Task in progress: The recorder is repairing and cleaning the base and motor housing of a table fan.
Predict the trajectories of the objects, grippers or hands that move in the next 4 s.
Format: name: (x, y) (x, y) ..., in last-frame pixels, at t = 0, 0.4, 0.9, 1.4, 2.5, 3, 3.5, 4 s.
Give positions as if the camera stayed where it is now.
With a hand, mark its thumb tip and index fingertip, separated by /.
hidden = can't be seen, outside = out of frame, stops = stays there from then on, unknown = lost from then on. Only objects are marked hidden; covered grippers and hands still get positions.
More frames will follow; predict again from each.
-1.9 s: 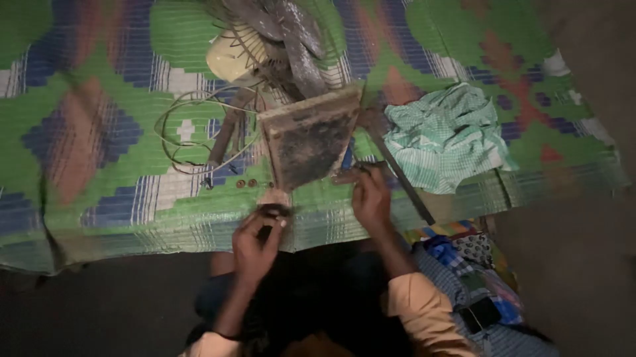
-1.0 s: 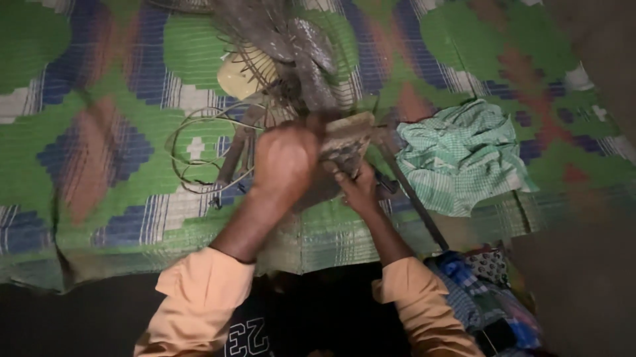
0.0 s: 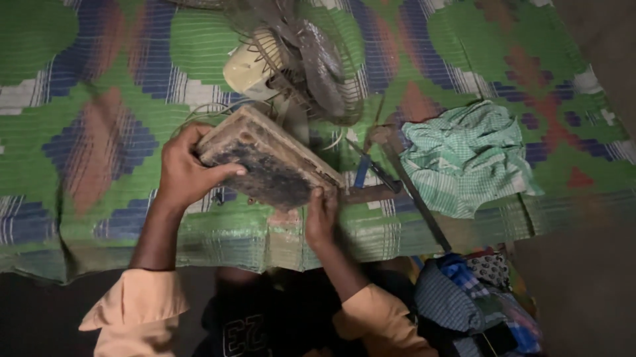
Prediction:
cream table fan: (288, 107) (293, 93) (304, 93) stops
left hand: (244, 169)/(220, 135) (253, 159)/(226, 140) (274, 178)/(249, 149) (277, 176)/(250, 160) (282, 209)/(245, 182) (243, 199)/(231, 181) stops
right hand: (320, 189)/(318, 180) (334, 149)/(343, 145) (341, 153)/(349, 128) (341, 154)/(348, 137) (372, 174)/(373, 168) (356, 158)/(361, 140) (357, 158)/(359, 146) (351, 176)/(351, 170)

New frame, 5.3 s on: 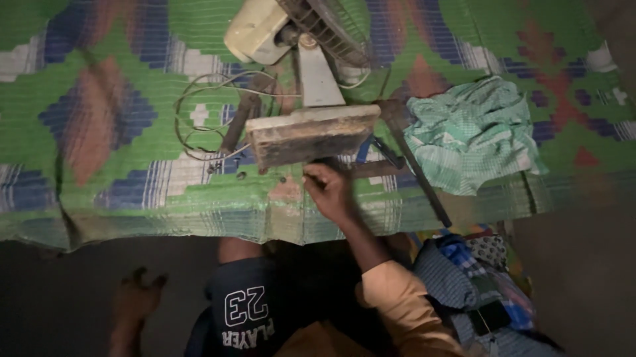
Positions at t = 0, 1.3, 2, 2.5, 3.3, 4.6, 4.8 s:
black-handled screwdriver: (379, 145) (398, 167) (376, 169) (376, 170) (378, 170) (361, 174) (374, 172)
left hand: (164, 275)/(150, 268) (325, 95)/(325, 93) stops
right hand: (305, 179)/(306, 168) (408, 177)/(414, 162) (380, 183)/(385, 167) (378, 184)/(382, 167) (378, 184)/(382, 168) (359, 190)/(367, 172) (374, 187)/(382, 169)

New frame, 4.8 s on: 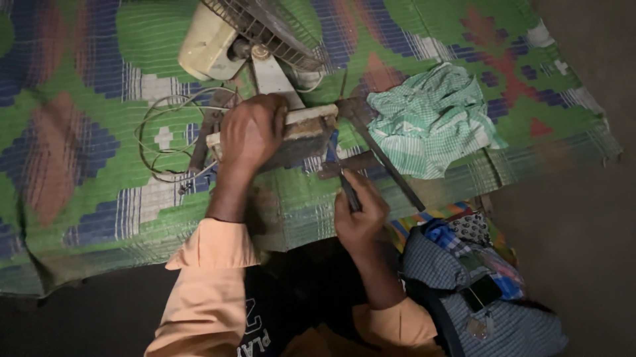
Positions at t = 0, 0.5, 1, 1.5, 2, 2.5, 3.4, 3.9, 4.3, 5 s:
black-handled screwdriver: (341, 175) (337, 174) (324, 176) (323, 176) (320, 176) (323, 173) (328, 169) (356, 164) (361, 168) (340, 172)
left hand: (284, 109)/(283, 105) (295, 126)/(289, 108) (305, 142)/(286, 108) (305, 143)/(289, 109) (304, 142)/(289, 109) (300, 142)/(285, 108) stops
right hand: (343, 189)/(348, 170) (335, 193)/(341, 167) (326, 199)/(333, 170) (320, 198)/(325, 171) (318, 197)/(325, 171) (325, 197)/(328, 169) (330, 187)/(321, 161) (349, 177)/(353, 161) (363, 179)/(366, 163) (344, 183)/(343, 166)

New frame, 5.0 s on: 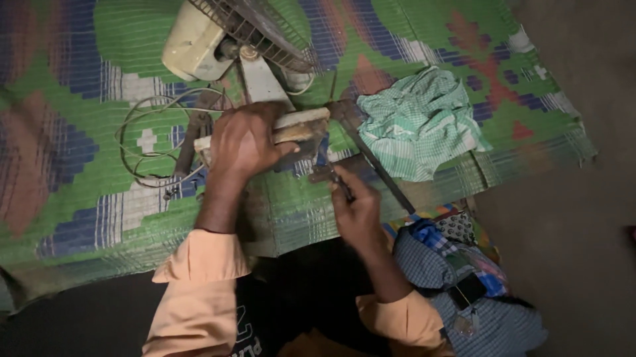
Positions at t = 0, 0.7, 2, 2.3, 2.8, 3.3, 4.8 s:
black-handled screwdriver: (334, 174) (335, 175) (358, 168) (350, 172) (347, 171) (339, 174) (292, 189)
left hand: (295, 147)/(283, 110) (294, 149)/(285, 108) (294, 151)/(283, 111) (295, 150)/(287, 109) (295, 150)/(286, 107) (295, 150)/(287, 108) (252, 167)/(205, 135)
right hand: (338, 185)/(337, 168) (338, 186)/(335, 170) (359, 180)/(361, 164) (349, 181)/(348, 163) (349, 179)/(351, 159) (345, 186)/(345, 169) (304, 210)/(299, 189)

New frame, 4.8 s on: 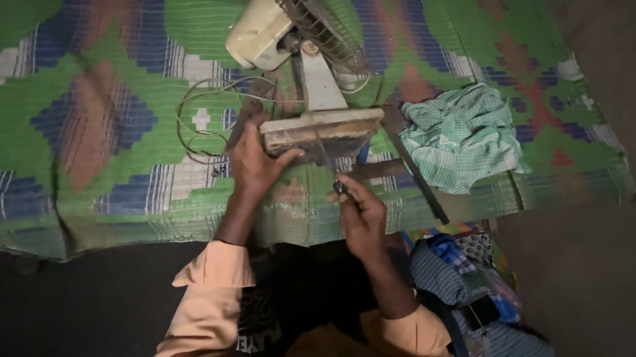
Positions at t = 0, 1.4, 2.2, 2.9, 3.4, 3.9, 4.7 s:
black-handled screwdriver: (335, 178) (371, 176) (374, 172) (375, 172) (365, 172) (359, 172) (355, 176)
right hand: (343, 199)/(341, 179) (380, 191)/(378, 173) (378, 183)/(375, 167) (377, 185)/(373, 168) (367, 187)/(364, 170) (365, 189)/(363, 169) (356, 192)/(354, 173)

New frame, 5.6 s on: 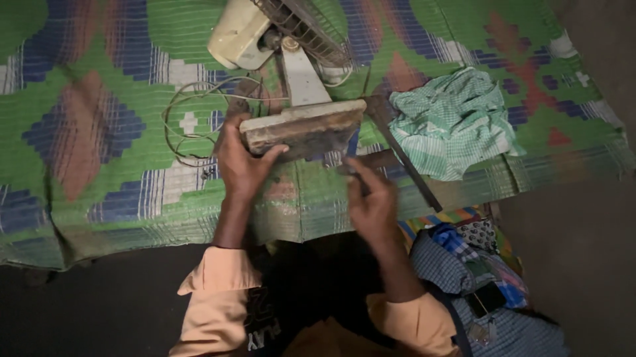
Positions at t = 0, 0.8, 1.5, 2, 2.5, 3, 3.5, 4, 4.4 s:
black-handled screwdriver: (350, 169) (326, 176) (290, 179) (290, 180) (302, 178) (263, 193) (278, 184) (261, 189) (289, 184)
right hand: (350, 181)/(346, 160) (323, 202)/(328, 166) (297, 206)/(290, 175) (300, 199)/(293, 176) (297, 204)/(309, 172) (254, 220)/(260, 187) (276, 215)/(287, 176) (259, 211)/(269, 176) (297, 204)/(292, 177)

